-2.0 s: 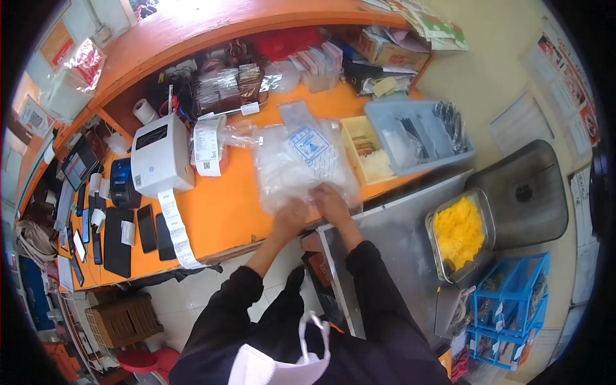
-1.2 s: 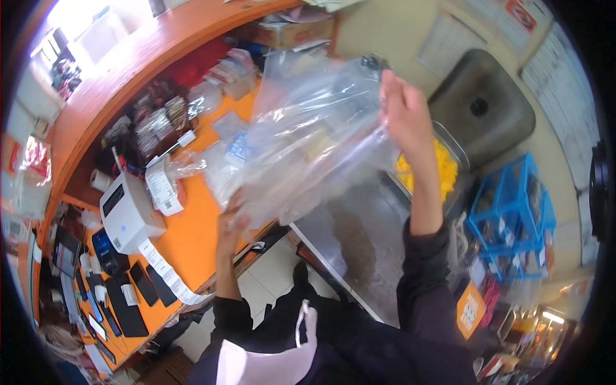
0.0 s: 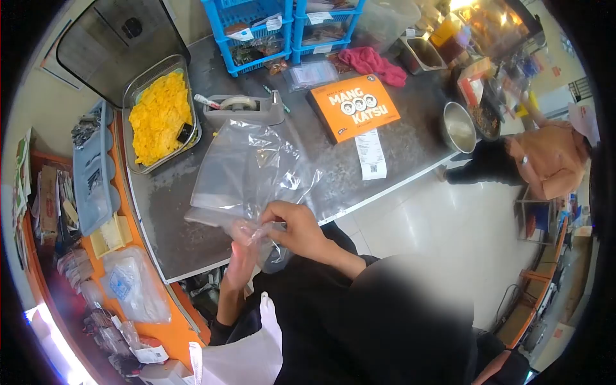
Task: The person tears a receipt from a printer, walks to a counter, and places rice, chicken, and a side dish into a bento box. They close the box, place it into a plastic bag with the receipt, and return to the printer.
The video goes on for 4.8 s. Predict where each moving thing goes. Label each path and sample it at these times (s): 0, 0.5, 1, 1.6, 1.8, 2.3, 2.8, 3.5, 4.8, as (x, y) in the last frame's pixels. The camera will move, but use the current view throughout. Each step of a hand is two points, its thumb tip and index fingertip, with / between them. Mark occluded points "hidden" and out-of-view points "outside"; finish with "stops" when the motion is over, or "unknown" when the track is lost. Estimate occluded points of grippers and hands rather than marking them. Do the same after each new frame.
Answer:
clear plastic carrier bag: (252, 183) (287, 205) (266, 191) (272, 194) (297, 196) (297, 194) (303, 196) (313, 186) (309, 174)
orange Mang Katsu food box: (354, 107) (354, 107) (354, 107) (354, 107) (354, 107) (354, 107) (354, 107) (347, 102) (325, 184)
left hand: (247, 238)/(246, 224) (217, 240)/(204, 226) (207, 231)/(203, 230) (242, 183)/(241, 160) (276, 196)/(275, 176) (293, 217)/(297, 188) (296, 223)/(285, 193) (285, 235)/(275, 223) (283, 224)/(252, 213)
right hand: (267, 226)/(269, 219) (355, 178)/(353, 160) (262, 188)/(263, 173) (313, 208)/(299, 177) (322, 214)/(314, 179) (334, 199)/(328, 182) (341, 210)/(318, 184) (363, 98)/(379, 98) (338, 161)/(326, 151)

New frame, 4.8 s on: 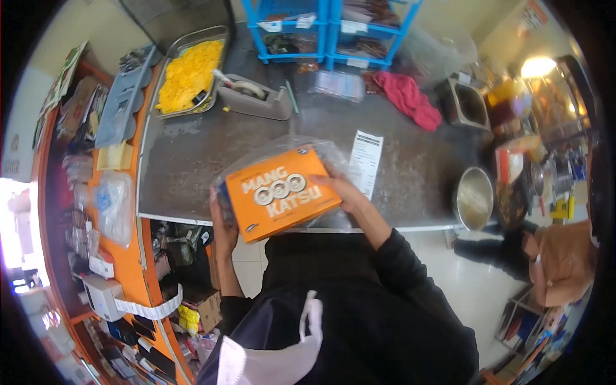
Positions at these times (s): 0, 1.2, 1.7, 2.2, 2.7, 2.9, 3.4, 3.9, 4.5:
clear plastic carrier bag: (287, 178) (282, 172) (273, 166) (250, 162) (247, 159) (243, 147) (220, 147) (138, 122) (138, 122)
orange Mang Katsu food box: (282, 193) (256, 175) (241, 191) (235, 186) (275, 151) (282, 141) (240, 177) (244, 174) (244, 174)
left hand: (241, 212)/(216, 190) (211, 231)/(208, 210) (169, 163)/(169, 156) (111, 185)/(116, 176) (115, 225)/(103, 194) (104, 184)/(102, 154) (81, 180)/(84, 158) (85, 178)/(87, 175) (95, 119)/(91, 123)
right hand: (311, 177)/(312, 164) (267, 207)/(250, 175) (320, 158)/(311, 125) (339, 159)/(310, 98) (255, 188)/(231, 165) (265, 172)/(241, 155) (255, 146)/(254, 112) (110, 123)/(110, 116) (105, 108)/(110, 110)

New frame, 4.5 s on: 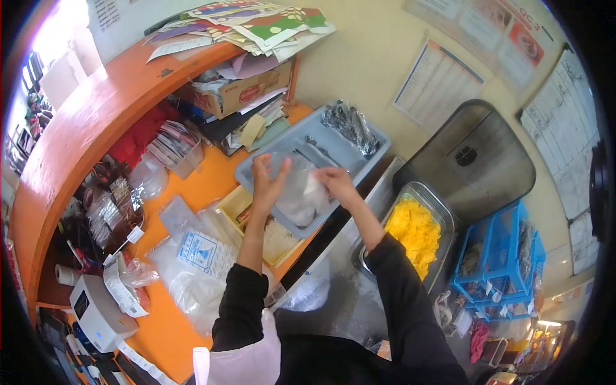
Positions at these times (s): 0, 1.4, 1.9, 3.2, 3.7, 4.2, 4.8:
clear plastic carrier bag: (435, 344) (435, 344) (435, 344) (409, 370) (421, 384) (435, 384) (428, 378)
thin clear plastic glove: hidden hidden hidden (480, 379) (424, 340) (412, 380) (412, 380)
left hand: (292, 168)/(273, 153) (289, 185)/(288, 180) (289, 184)/(295, 186) (399, 376)/(406, 359) outside outside outside
right hand: (315, 171)/(314, 177) (295, 202)/(309, 172) (297, 194)/(315, 171) (443, 379)/(444, 375) (425, 325)/(424, 316) outside/(478, 379) (435, 369)/(441, 369)

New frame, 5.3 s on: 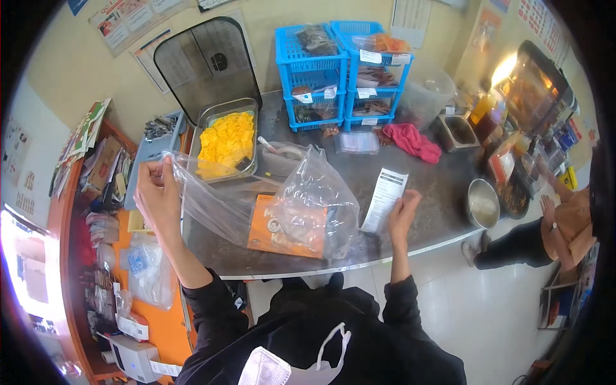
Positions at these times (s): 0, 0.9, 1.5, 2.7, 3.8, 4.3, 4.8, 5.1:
clear plastic carrier bag: (287, 202) (359, 176) (381, 174) (381, 174) (381, 174) (381, 174) (382, 182) (380, 182)
orange Mang Katsu food box: (288, 226) (350, 211) (368, 203) stops
long printed order receipt: (383, 201) (482, 137) (259, 231) (203, 202) (231, 185) (348, 228) (378, 259) (371, 230)
thin clear plastic glove: (293, 224) (378, 218) (376, 193) hidden hidden hidden hidden hidden
left hand: (166, 156)/(165, 171) (288, 94)/(292, 77) (193, 218)/(242, 196) (201, 206)/(205, 205) (235, 190)/(237, 180) (334, 224)/(348, 206) (378, 186)/(378, 165) (370, 195)/(375, 188)
right hand: (401, 199)/(398, 196) (476, 145)/(472, 143) (264, 238)/(258, 194) (282, 123)/(287, 122) (250, 157)/(248, 147) (378, 217)/(384, 205) (402, 248)/(402, 243) (391, 222)/(406, 216)

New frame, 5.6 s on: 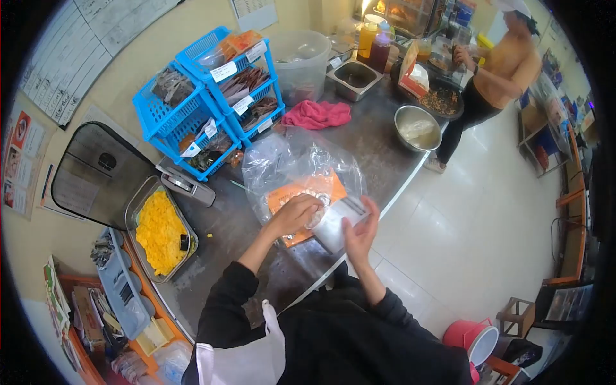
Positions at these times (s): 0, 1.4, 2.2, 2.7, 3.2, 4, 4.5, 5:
long printed order receipt: (339, 223) (323, 210) (309, 215) (315, 214) (310, 218) (314, 217) (305, 234) hidden
strip of clear tape: hidden (214, 191) (195, 174) (264, 210) (309, 230) (294, 237) hidden hidden
left hand: (311, 210)/(320, 199) (293, 236)/(290, 224) (286, 241)/(283, 225) (289, 239)/(287, 226) (286, 239)/(282, 224) (286, 239)/(273, 223) (284, 267)/(274, 261) outside
right hand: (346, 221)/(366, 199) (223, 195)/(219, 184) (200, 186)/(204, 175) (260, 212)/(261, 212) (306, 232)/(325, 219) (296, 240)/(297, 231) (296, 238)/(291, 228) (256, 327)/(242, 315)

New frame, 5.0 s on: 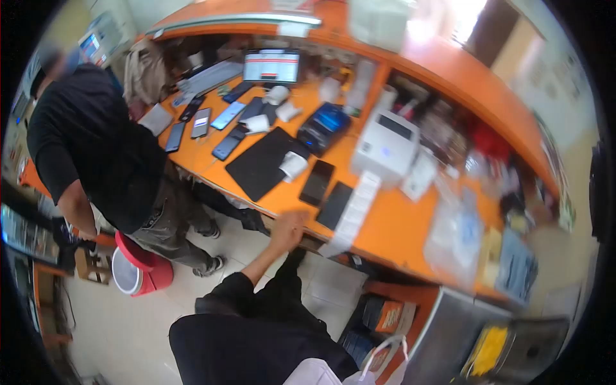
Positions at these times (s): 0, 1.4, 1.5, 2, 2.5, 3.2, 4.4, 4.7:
crumpled white paper slip: (288, 112) (288, 105) (293, 111) (255, 121) (302, 124) (342, 154) (338, 121) hidden
curled white paper slip: (256, 124) (256, 124) (256, 124) (256, 138) (303, 127) (340, 151) (339, 123) hidden
small printed paper slip: (293, 166) (293, 166) (293, 166) (291, 163) (305, 132) (338, 152) (340, 126) hidden
left hand: (284, 195)/(286, 194) (294, 117)/(296, 104) (295, 123)/(301, 110) (260, 125)/(257, 117) (298, 121)/(299, 118) (269, 91)/(268, 71) (334, 107)/(344, 121) (342, 106)/(345, 123)
right hand: (414, 368)/(428, 377) (327, 174)/(338, 162) (304, 172)/(310, 157) (298, 173)/(297, 165) (306, 125)/(311, 120) (347, 138)/(338, 150) (336, 116)/(360, 113) (358, 174)/(376, 176)

